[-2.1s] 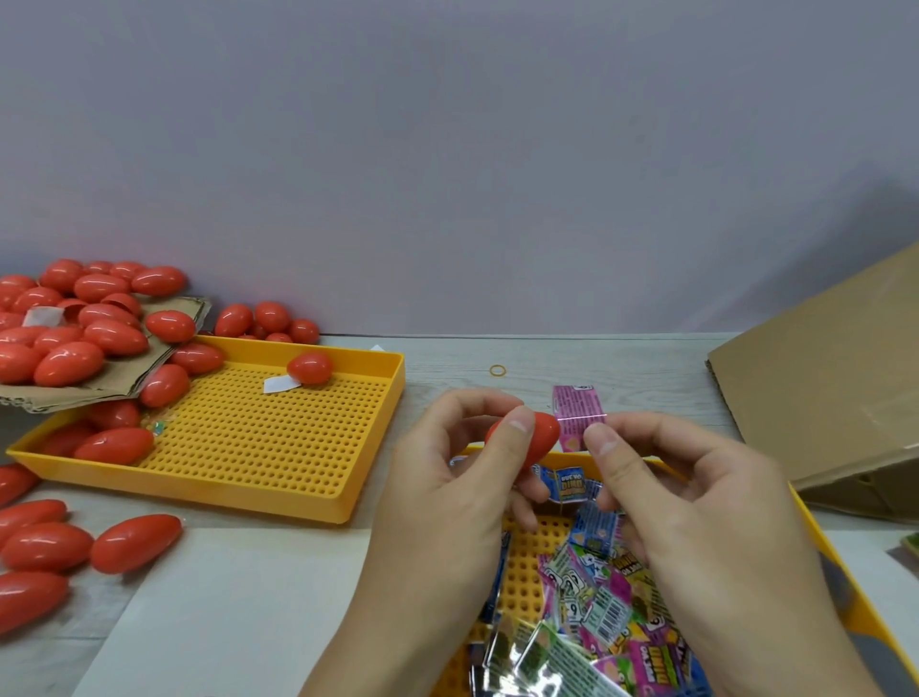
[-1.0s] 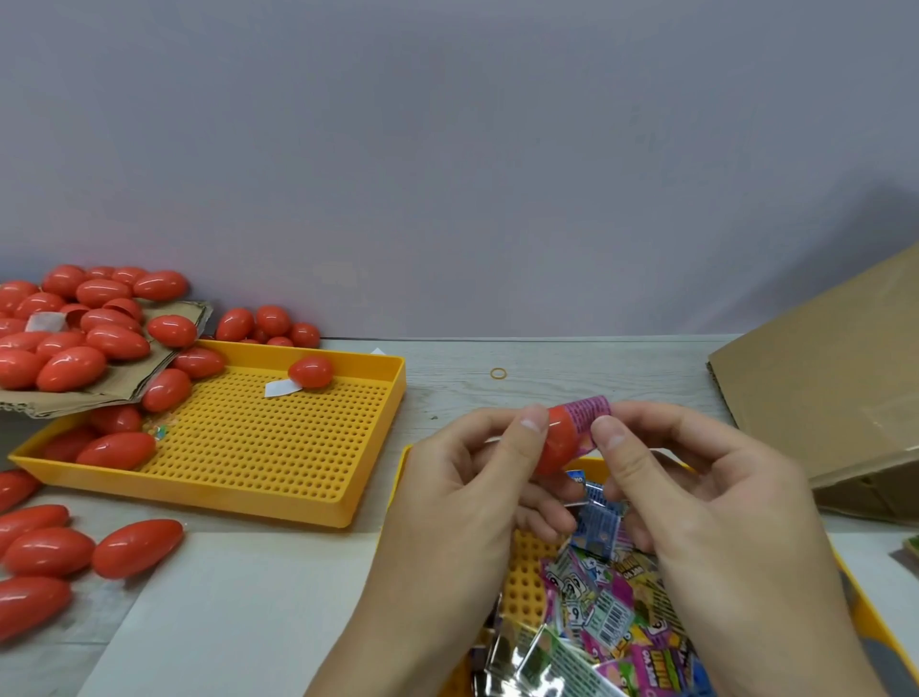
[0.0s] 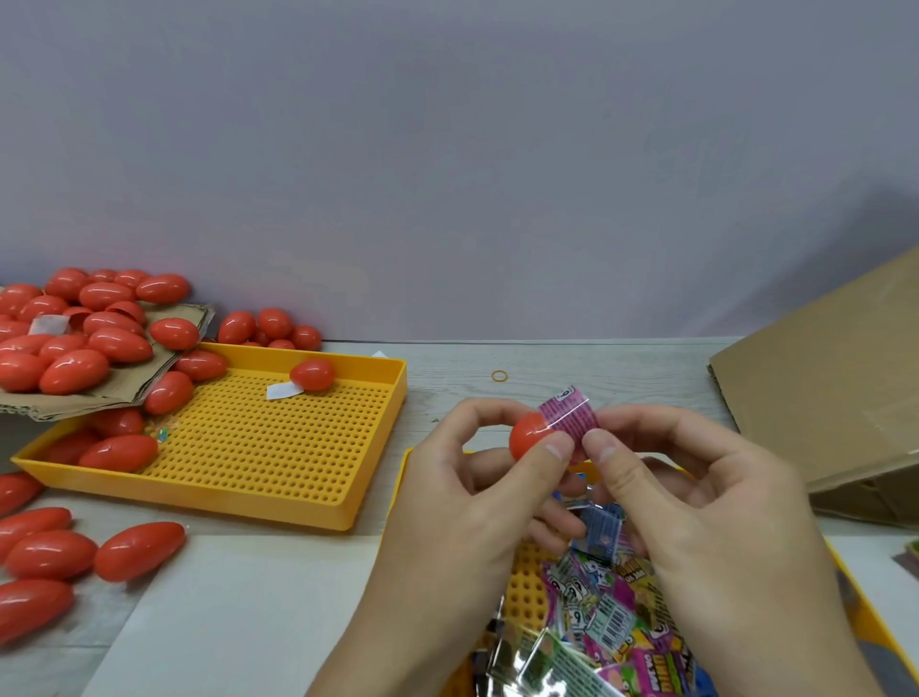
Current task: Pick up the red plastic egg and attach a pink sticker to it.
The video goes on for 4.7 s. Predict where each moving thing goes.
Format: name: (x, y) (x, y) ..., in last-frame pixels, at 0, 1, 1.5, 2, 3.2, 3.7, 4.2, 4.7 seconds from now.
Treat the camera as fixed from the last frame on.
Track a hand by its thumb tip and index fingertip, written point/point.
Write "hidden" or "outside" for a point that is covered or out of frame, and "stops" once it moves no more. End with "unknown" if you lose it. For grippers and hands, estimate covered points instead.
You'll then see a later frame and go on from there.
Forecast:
red plastic egg: (537, 434) (566, 453) (561, 455) (536, 438) (544, 452) (537, 470) (537, 470) (544, 465)
pink sticker sleeve: (569, 415) (597, 450) (593, 447) (572, 428) (572, 435) (556, 447) stops
left hand: (580, 444)/(560, 421) (595, 460)/(590, 431) (599, 465)/(595, 436) (569, 442)/(582, 413) (590, 455)/(589, 432) (590, 465)/(573, 492) (600, 458)/(577, 489) (600, 464)/(575, 501)
right hand: (596, 445)/(584, 411) (628, 432)/(595, 400) (612, 437)/(586, 405) (564, 470)/(552, 421) (521, 495)/(551, 428) (506, 526)/(537, 441) (519, 527)/(529, 435) (528, 521)/(521, 412)

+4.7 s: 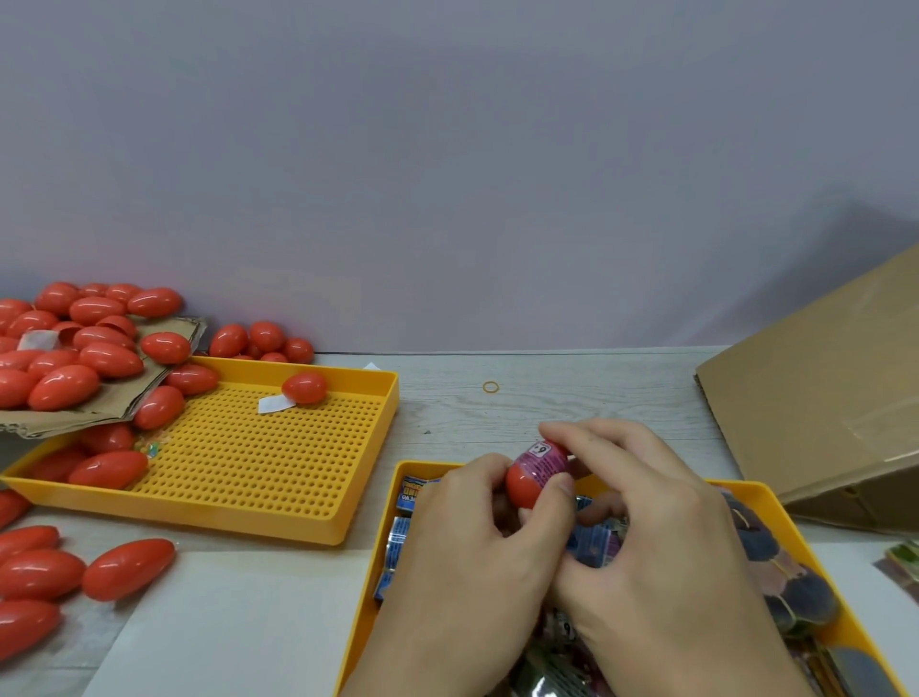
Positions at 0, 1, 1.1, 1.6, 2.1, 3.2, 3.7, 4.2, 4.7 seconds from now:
red plastic egg: (533, 477) (522, 460) (521, 462) (523, 461) (556, 466) (556, 450) (559, 450) (554, 459) (558, 453)
pink sticker sleeve: (540, 464) (523, 450) (522, 452) (523, 452) (560, 458) (558, 442) stops
left hand: (586, 476)/(563, 512) (577, 430)/(585, 473) (561, 444)/(579, 478) (572, 435)/(587, 451) (557, 449)/(573, 442) (559, 421)/(550, 435) (550, 457)/(552, 445) (555, 440)/(587, 455) (547, 442)/(587, 466)
right hand: (517, 534)/(510, 425) (523, 522)/(511, 426) (527, 523)/(512, 435) (512, 518)/(517, 436) (520, 506)/(533, 416) (523, 494)/(548, 415) (536, 492)/(547, 409) (539, 494)/(542, 404) (550, 494)/(542, 418)

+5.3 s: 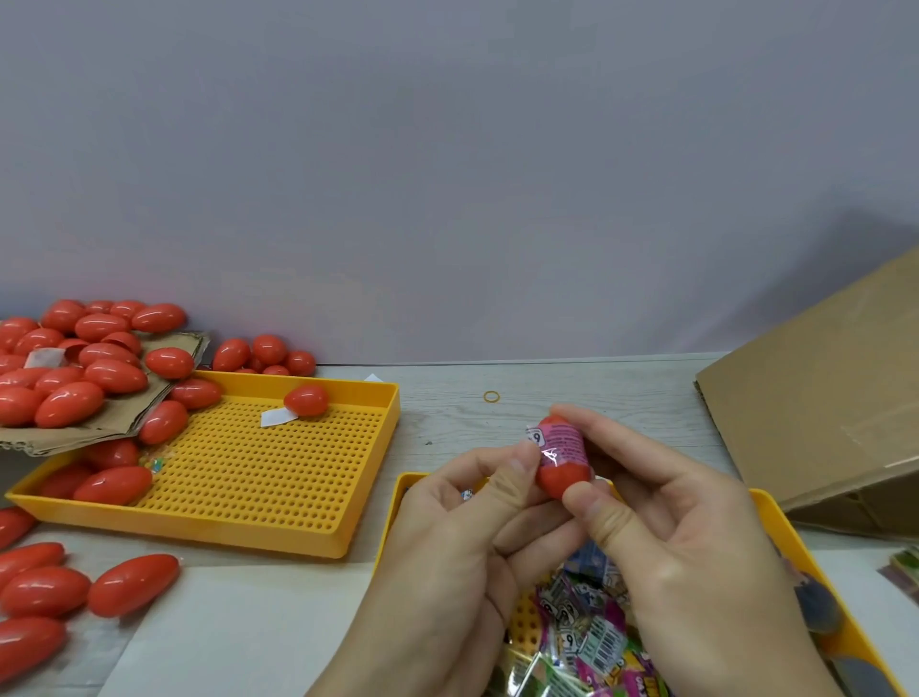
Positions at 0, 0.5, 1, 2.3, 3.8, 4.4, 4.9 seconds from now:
red plastic egg: (561, 458) (554, 461) (556, 468) (521, 510) (468, 493) (483, 501) (483, 495)
pink sticker sleeve: (559, 447) (553, 463) (555, 473) (535, 476) (567, 462) (584, 478) (576, 486)
left hand: (545, 463)/(569, 473) (537, 465)/(585, 481) (590, 481)/(602, 486) (526, 456)/(573, 473) (571, 480)/(556, 471) (569, 498)/(563, 485) (573, 482)/(559, 462)
right hand: (551, 501)/(543, 419) (522, 521)/(546, 408) (503, 518)/(539, 408) (535, 495)/(543, 457) (607, 468)/(553, 456) (612, 470)/(562, 455) (605, 469)/(572, 453)

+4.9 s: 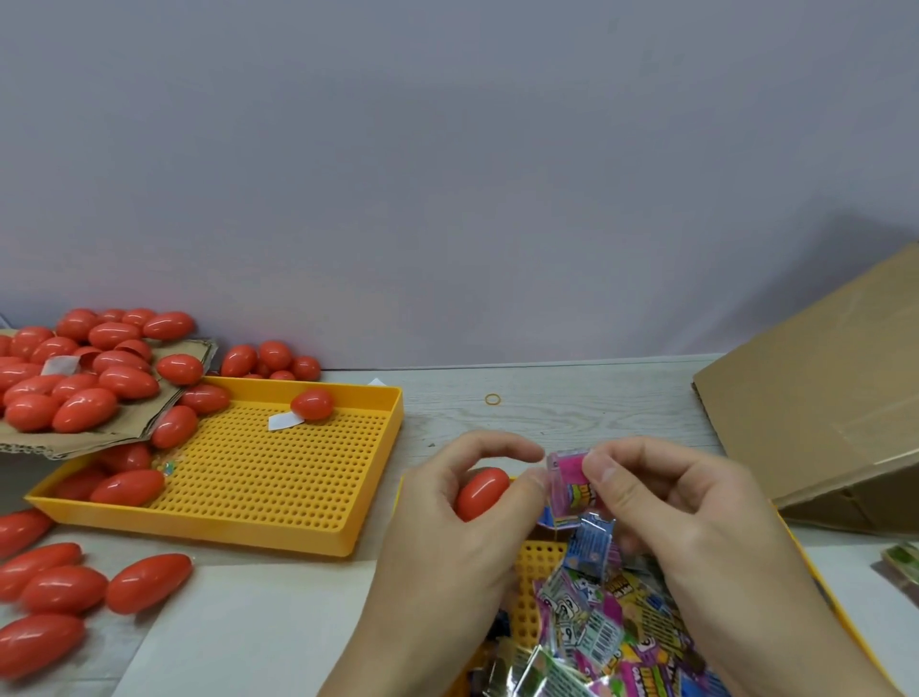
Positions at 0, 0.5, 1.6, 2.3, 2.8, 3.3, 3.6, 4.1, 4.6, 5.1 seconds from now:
red plastic egg: (482, 493) (536, 471) (534, 468) (546, 479) (549, 484) (551, 488) (548, 491) (520, 463) (522, 472) (513, 481)
pink sticker sleeve: (572, 483) (587, 454) (567, 464) (585, 476) (584, 476) (580, 482) (575, 486) (541, 443) (546, 450) (529, 461)
left hand: (569, 479)/(555, 460) (554, 486)/(558, 446) (576, 477)/(545, 438) (597, 526)/(547, 438) (592, 526)/(555, 440) (581, 537)/(554, 447) (580, 531)/(566, 448) (564, 485)/(551, 442) (580, 470)/(551, 450) (571, 461)/(571, 454)
right hand: (599, 466)/(568, 452) (592, 442)/(585, 438) (583, 471)/(572, 434) (608, 449)/(573, 431) (610, 436)/(572, 429) (600, 439)/(569, 438) (589, 450)/(558, 453) (523, 504)/(534, 448) (517, 506)/(544, 444) (512, 526)/(521, 453)

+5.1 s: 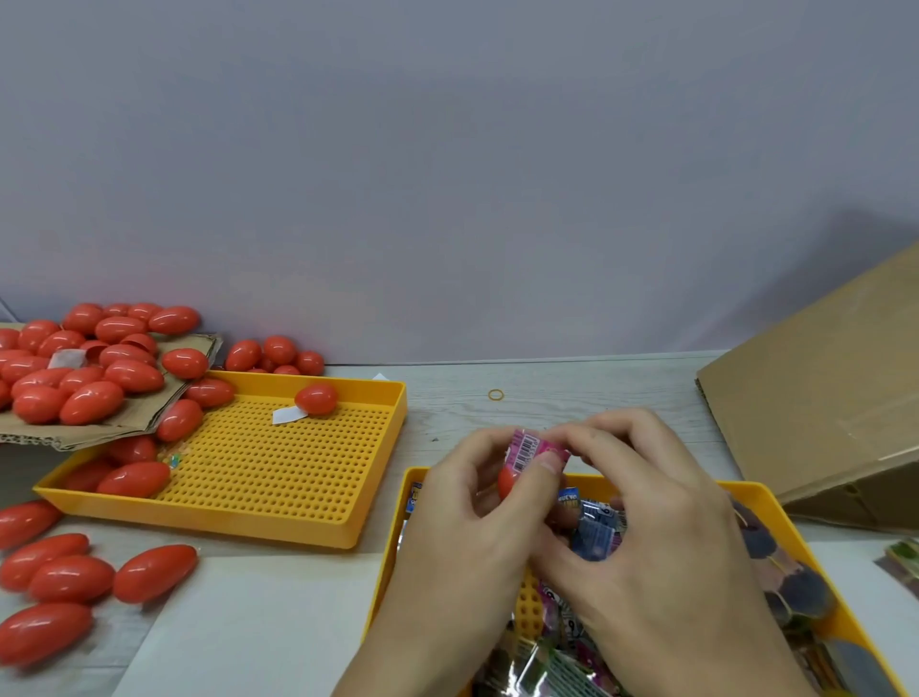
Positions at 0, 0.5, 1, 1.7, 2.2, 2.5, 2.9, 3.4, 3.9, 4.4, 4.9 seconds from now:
red plastic egg: (517, 474) (527, 476) (538, 489) (515, 478) (517, 473) (523, 470) (542, 473) (549, 465) (555, 452) (557, 448) (573, 455)
pink sticker sleeve: (533, 454) (530, 461) (543, 476) (518, 464) (516, 464) (519, 467) (544, 467) (549, 462) (555, 449) (557, 458) (569, 441)
left hand: (575, 454)/(575, 448) (572, 468)/(585, 471) (532, 433)/(572, 476) (567, 445)/(584, 480) (558, 440)/(575, 478) (559, 448)/(583, 491) (542, 416)/(576, 463) (532, 429)/(586, 472) (532, 443)/(567, 467) (564, 458)/(561, 466) (549, 423)/(554, 466)
right hand: (516, 519)/(525, 446) (517, 519)/(519, 441) (518, 515)/(514, 449) (523, 500)/(523, 462) (524, 506)/(508, 449) (528, 508)/(515, 450) (508, 516)/(507, 437) (519, 508)/(526, 422) (521, 493)/(534, 394) (531, 492)/(533, 394) (543, 456)/(543, 457)

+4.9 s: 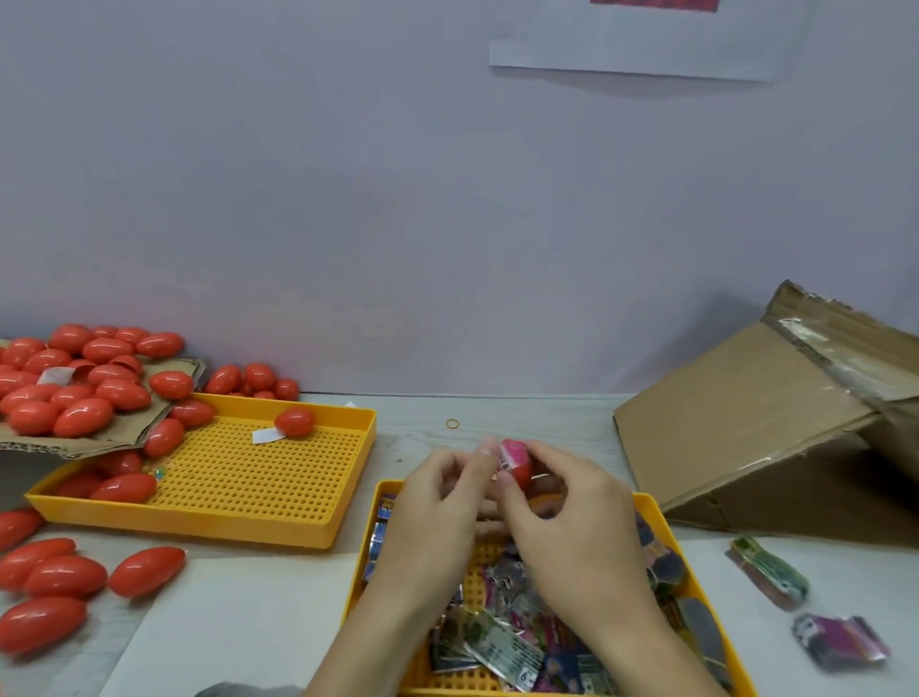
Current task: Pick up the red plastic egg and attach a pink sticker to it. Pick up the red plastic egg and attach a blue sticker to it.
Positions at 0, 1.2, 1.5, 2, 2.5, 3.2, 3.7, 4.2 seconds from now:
red plastic egg: (294, 423) (294, 423) (313, 413) (348, 394) (486, 479) (486, 462) (495, 454) (489, 462)
left hand: (499, 440)/(502, 476) (438, 419)/(435, 429) (310, 399)/(287, 399) (358, 406)/(357, 387) (520, 495)/(504, 442) (505, 472)/(487, 425) (492, 461)/(498, 418) (479, 449)/(490, 434)
right hand: (493, 467)/(494, 467) (526, 515)/(494, 521) (537, 512)/(508, 520) (534, 509)/(507, 511) (504, 498)/(503, 479) (499, 477)/(493, 446) (496, 473)/(502, 438) (486, 481)/(494, 444)

